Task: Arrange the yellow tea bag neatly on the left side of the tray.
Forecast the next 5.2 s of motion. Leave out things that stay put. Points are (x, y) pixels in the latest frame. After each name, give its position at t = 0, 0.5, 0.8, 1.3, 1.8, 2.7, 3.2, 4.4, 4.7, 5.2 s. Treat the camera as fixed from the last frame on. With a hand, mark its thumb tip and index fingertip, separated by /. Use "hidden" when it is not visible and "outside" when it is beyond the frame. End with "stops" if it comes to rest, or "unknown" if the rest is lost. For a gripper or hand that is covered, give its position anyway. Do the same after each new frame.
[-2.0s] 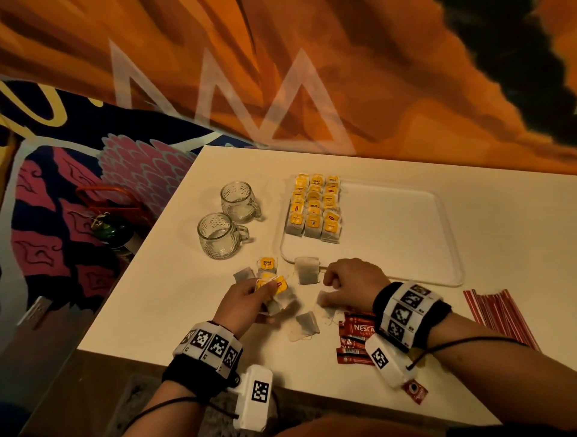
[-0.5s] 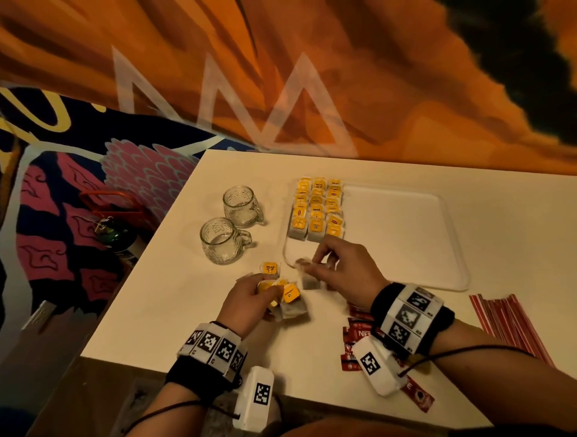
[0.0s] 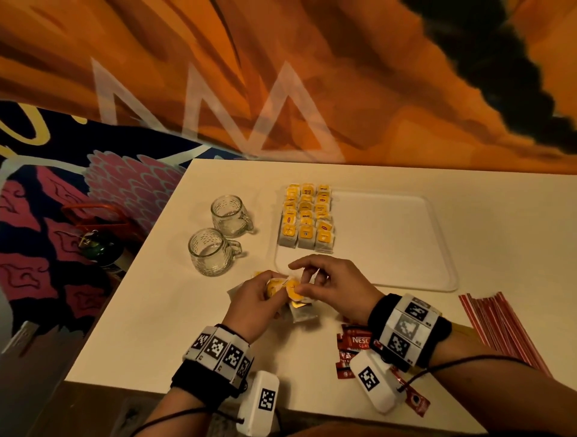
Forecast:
yellow-tagged tea bag: (295, 288) (293, 267) (299, 245) (289, 260) (288, 241) stops
yellow-tagged tea bag: (302, 308) (290, 289) (279, 268) (274, 267) (276, 260) (291, 264) (305, 254) (300, 239) stops
yellow-tagged tea bag: hidden hidden hidden hidden hidden (275, 250) (272, 249) (325, 257) (324, 257) (321, 243)
yellow-tagged tea bag: (274, 288) (263, 271) (252, 255) (251, 256) (250, 250) (258, 253) (256, 250) (263, 253) stops
left hand: (290, 287)/(290, 287) (275, 270)/(276, 273) (266, 254)/(266, 254) (264, 254)/(264, 254) (264, 248)/(264, 251) (274, 250)/(273, 253) (269, 248)/(268, 250) (279, 259)/(279, 254) (277, 255)/(278, 251) (273, 256)/(277, 253)
right hand: (296, 288)/(290, 271) (291, 267)/(285, 255) (299, 240)/(302, 239) (290, 249)/(291, 248) (281, 229)/(283, 225) (292, 256)/(297, 254) (306, 247)/(312, 247) (327, 253)/(330, 251) (327, 253)/(326, 250) (324, 237)/(331, 229)

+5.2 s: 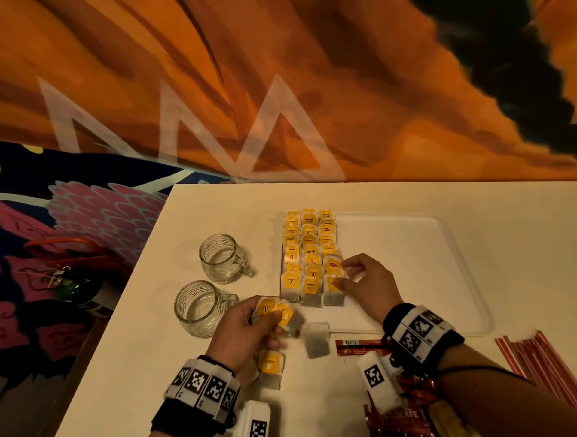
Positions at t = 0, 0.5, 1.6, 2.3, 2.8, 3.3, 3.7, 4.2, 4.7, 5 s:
yellow-tagged tea bag: (288, 318) (305, 322) (336, 305) (337, 309) (337, 309) (337, 309) (337, 309) (337, 309) hidden hidden
yellow-tagged tea bag: (267, 307) (281, 309) (275, 309) (294, 293) (303, 304) (309, 301) (313, 305) stops
yellow-tagged tea bag: (316, 340) (316, 340) (316, 340) (316, 340) (316, 340) (316, 340) (314, 345) (332, 349) (323, 367) (320, 358)
yellow-tagged tea bag: hidden hidden hidden hidden (266, 337) (266, 337) (266, 337) (280, 340) (289, 354) (292, 354)
yellow-tagged tea bag: (270, 368) (270, 368) (270, 368) (270, 368) (270, 368) (270, 368) (272, 369) (283, 376) (295, 383) (303, 388)
left hand: (279, 315)/(284, 311) (298, 319)/(293, 307) (276, 306)/(284, 308) (276, 307)/(276, 302) (255, 315)/(255, 310) (245, 313)/(246, 308) (264, 363)/(246, 339) (274, 353)/(272, 336) (303, 357)/(304, 351) (302, 352)/(318, 354)
right hand: (336, 280)/(343, 269) (304, 314)/(306, 311) (341, 294)/(344, 295) (302, 282)/(303, 284) (300, 294)/(304, 295) (309, 293)/(310, 284) (312, 329)/(315, 327) (339, 341)/(350, 341) (333, 351)/(341, 344) (328, 344)/(339, 342)

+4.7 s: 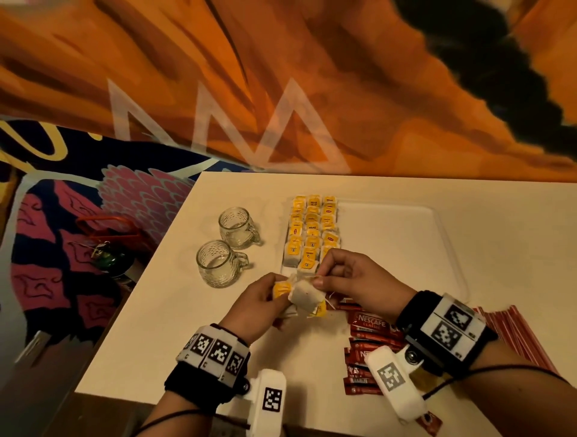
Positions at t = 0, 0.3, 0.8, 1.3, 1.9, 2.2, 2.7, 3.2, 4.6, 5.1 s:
yellow-tagged tea bag: (307, 296) (306, 293) (310, 283) (314, 291) (307, 289) (306, 278) (307, 266) (291, 267) (290, 255) (290, 255)
yellow-tagged tea bag: (282, 290) (285, 290) (289, 289) (295, 288) (280, 287) (288, 273) (266, 270) (252, 257) (322, 264) (319, 258)
yellow-tagged tea bag: (286, 315) (291, 316) (292, 306) (297, 311) (284, 310) (275, 301) (255, 300) (246, 292) (263, 288) (280, 271)
left hand: (293, 294)/(294, 290) (293, 288)/(306, 292) (303, 278)/(306, 281) (312, 285)/(310, 287) (302, 284)/(299, 287) (286, 270)/(288, 280) (265, 271)/(266, 283) (254, 264)/(256, 275) (271, 272)/(274, 259) (278, 264)/(286, 253)
right hand: (315, 283)/(322, 279) (312, 280)/(321, 279) (325, 300)/(320, 271) (321, 291)/(326, 284) (315, 274)/(312, 270) (318, 263)/(320, 263) (306, 249)/(308, 248) (291, 254)/(292, 254) (331, 266)/(330, 268) (317, 251)/(317, 247)

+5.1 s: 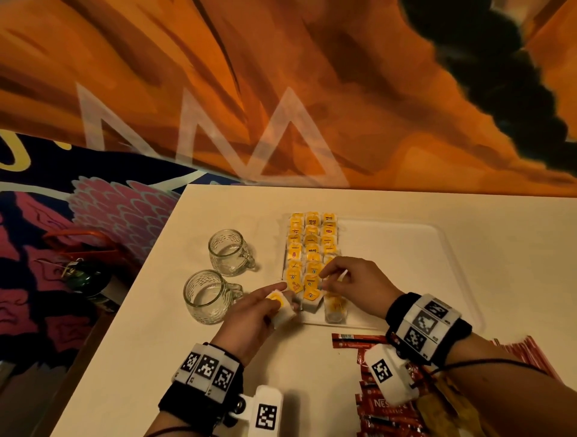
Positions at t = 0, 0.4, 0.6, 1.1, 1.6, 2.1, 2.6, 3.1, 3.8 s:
yellow-tagged tea bag: (280, 307) (296, 306) (303, 298) (312, 297) (312, 306) stops
yellow-tagged tea bag: hidden hidden hidden (270, 309) (272, 316) (291, 281) (293, 269) (292, 306) (295, 301)
left hand: (278, 300)/(288, 286) (301, 302)/(295, 277) (301, 301)/(302, 284) (262, 295)/(268, 282) (269, 299)/(268, 287) (283, 288)/(279, 271) (289, 282)/(286, 276) (292, 321)/(290, 294) (291, 301)/(285, 299)
right hand: (322, 283)/(322, 278) (295, 293)/(297, 291) (304, 284)/(306, 282) (315, 284)/(317, 285) (310, 294)/(313, 293) (287, 293)/(303, 289) (296, 266)/(305, 262) (294, 297)/(286, 296) (338, 336)/(336, 306)

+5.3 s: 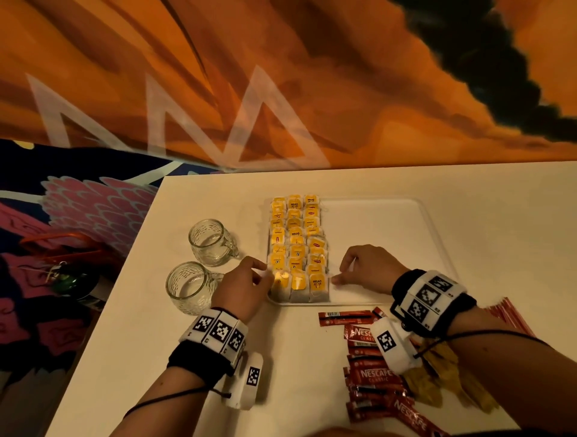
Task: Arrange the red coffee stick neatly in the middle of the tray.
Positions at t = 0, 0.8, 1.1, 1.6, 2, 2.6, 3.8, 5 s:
red Nescafe coffee stick: hidden hidden hidden hidden (366, 300) (327, 260) (338, 205) (340, 201)
red Nescafe coffee stick: hidden hidden hidden hidden (354, 313) (305, 247) (291, 235) (339, 231)
bunch of red Nescafe coffee sticks: (370, 368) (372, 366) (365, 353) (359, 354) (356, 344) stops
left hand: (271, 272)/(266, 269) (379, 383)/(371, 334) (377, 368)/(363, 336) (361, 348)/(352, 331) (375, 310)/(363, 324) (315, 259)/(309, 257) (291, 239)/(293, 241) (312, 241)/(312, 248)
right hand: (329, 280)/(343, 273) (397, 396)/(385, 346) (388, 380)/(385, 352) (377, 361)/(374, 344) (369, 302)/(360, 302) (347, 253)/(344, 255) (357, 205)/(358, 209) (361, 221)/(357, 227)

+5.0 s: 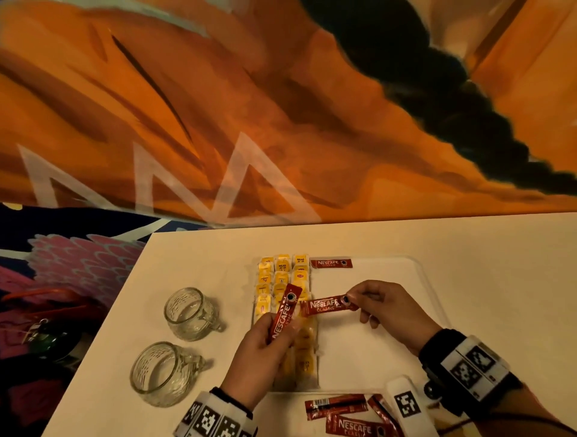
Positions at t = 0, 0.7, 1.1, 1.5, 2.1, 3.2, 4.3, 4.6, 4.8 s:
red Nescafe coffee stick: (327, 305) (333, 274) stops
red Nescafe coffee stick: (284, 313) (285, 312) (292, 316) (302, 313) (349, 289) (334, 282) (342, 301) stops
left hand: (295, 324)/(295, 332) (281, 329)/(291, 336) (287, 330)/(288, 341) (291, 324)/(294, 328) (282, 343)/(284, 349) (283, 360)/(284, 363) outside/(346, 427) outside/(338, 431) outside/(339, 426)
right hand: (350, 296)/(347, 302) (345, 267)/(349, 274) (344, 261)/(354, 270) (319, 300)/(317, 303) (370, 288)/(369, 292) (351, 274)/(364, 286) outside outside outside

